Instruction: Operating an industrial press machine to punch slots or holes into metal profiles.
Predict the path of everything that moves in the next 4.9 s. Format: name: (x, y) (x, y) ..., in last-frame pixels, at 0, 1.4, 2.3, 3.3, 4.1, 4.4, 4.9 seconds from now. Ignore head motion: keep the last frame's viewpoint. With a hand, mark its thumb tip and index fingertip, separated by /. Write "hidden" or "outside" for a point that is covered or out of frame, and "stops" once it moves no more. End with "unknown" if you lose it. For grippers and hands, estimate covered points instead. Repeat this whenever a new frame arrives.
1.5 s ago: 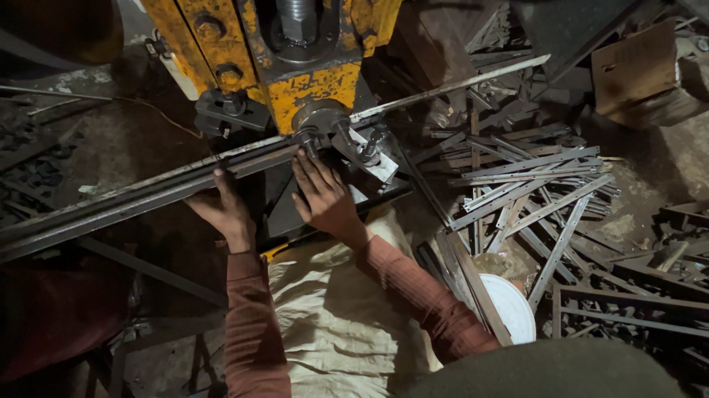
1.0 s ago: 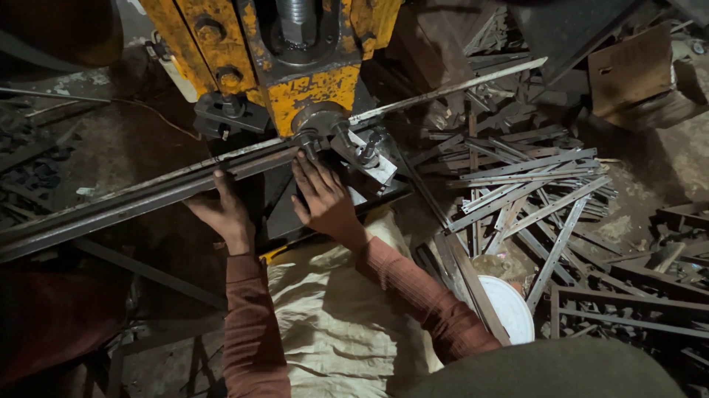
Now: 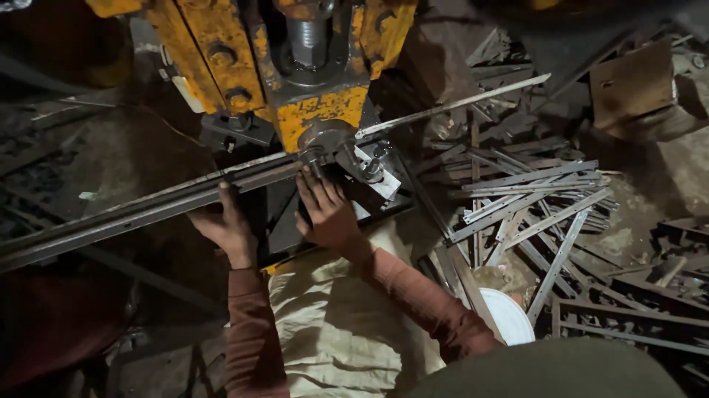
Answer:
long slotted steel angle profile: (166, 207) (179, 206) (185, 205) stops
left hand: (223, 185)/(192, 183) (239, 191)/(240, 184) (233, 190)/(240, 189) (231, 187)/(237, 197) (228, 188)/(232, 200) (227, 189)/(232, 199) (231, 187)/(243, 203)
right hand: (298, 212)/(300, 175) (303, 204)/(317, 169) (319, 191)/(333, 159) (325, 189)/(334, 157) (326, 193)/(331, 157) stops

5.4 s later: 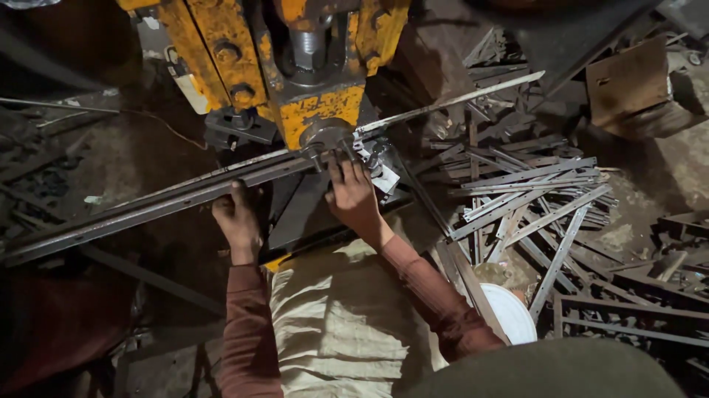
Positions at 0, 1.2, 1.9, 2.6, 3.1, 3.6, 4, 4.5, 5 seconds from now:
long slotted steel angle profile: (187, 200) (193, 198) (236, 183) (270, 176) stops
left hand: (235, 181)/(248, 190) (210, 191)/(218, 186) (257, 184)/(259, 182) (218, 193)/(220, 185) (215, 195)/(207, 183) (213, 193)/(221, 189) (215, 193)/(221, 189) (212, 195)/(211, 185) (209, 195)/(202, 184)
right hand: (331, 193)/(333, 155) (327, 190)/(335, 154) (383, 136)/(388, 139) (401, 127)/(389, 124) (402, 122)/(399, 122) (400, 122)/(403, 120) (400, 123)/(408, 118) (398, 124)/(405, 116) (399, 123)/(399, 121)

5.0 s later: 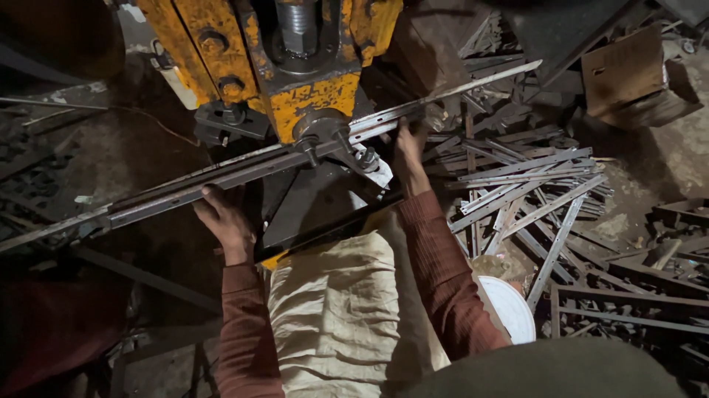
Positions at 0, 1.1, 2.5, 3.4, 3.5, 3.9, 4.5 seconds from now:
long slotted steel angle profile: (273, 164) (277, 160) (277, 158) (327, 141) (325, 142) (323, 146) (356, 130)
left hand: (206, 189)/(198, 176) (211, 185)/(202, 174) (208, 181)/(214, 175) (195, 189)/(190, 185) (197, 190)/(182, 187) (198, 190)/(177, 188) (234, 173)/(214, 169)
right hand: (404, 115)/(403, 112) (408, 113)/(410, 110) (404, 109)/(408, 105) (448, 105)/(441, 95) (448, 107)/(447, 98) (409, 124)/(397, 128) (394, 120)/(407, 105)

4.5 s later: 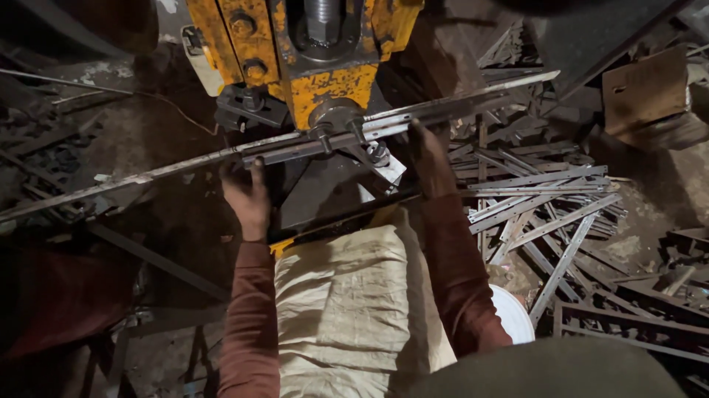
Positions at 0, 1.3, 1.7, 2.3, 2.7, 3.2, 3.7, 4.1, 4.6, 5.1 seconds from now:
long slotted steel angle profile: (377, 129) (376, 129) (376, 130) (371, 129) (372, 131) (376, 132) (376, 130) (374, 130) (425, 115) (430, 109)
left hand: (257, 162)/(238, 157) (254, 160)/(245, 154) (253, 165)/(249, 157) (250, 164)/(241, 153) (250, 164)/(242, 155) (250, 169)/(247, 161) (254, 165)/(244, 156) (258, 167)/(238, 160) (284, 172)/(265, 162) (344, 175)/(334, 144)
right hand: (413, 123)/(427, 109) (404, 127)/(433, 113) (404, 125)/(429, 112) (400, 125)/(427, 109) (400, 126)/(430, 112) (405, 128)/(426, 118) (405, 127)/(423, 116) (398, 120)/(406, 120) (448, 113)/(451, 104) (460, 109)/(464, 99)

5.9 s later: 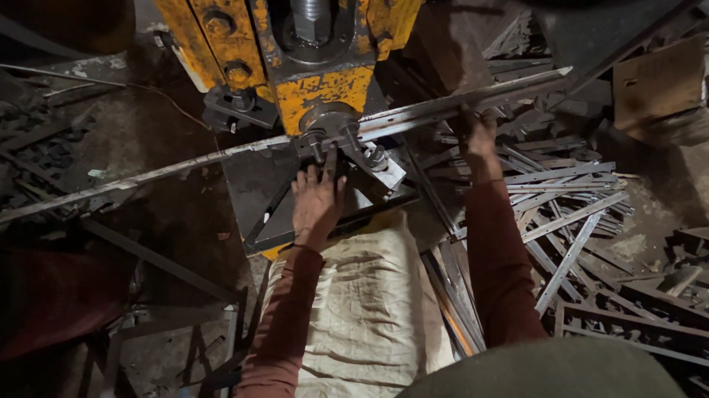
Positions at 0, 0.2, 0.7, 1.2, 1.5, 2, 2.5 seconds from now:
long slotted steel angle profile: (433, 114) (434, 115) (434, 115) (440, 113) (437, 113) (434, 115) (455, 111)
left hand: (342, 179)/(331, 147) (343, 181)/(332, 147) (342, 179)/(332, 147) (345, 182)/(333, 150) (344, 181)/(333, 151) (342, 181)/(332, 149) (343, 185)/(337, 167)
right hand: (464, 106)/(464, 101) (465, 107)/(466, 100) (465, 106)/(467, 101) (471, 110)/(480, 102) (470, 108)/(476, 100) (467, 108)/(468, 103) (486, 117)/(493, 111)

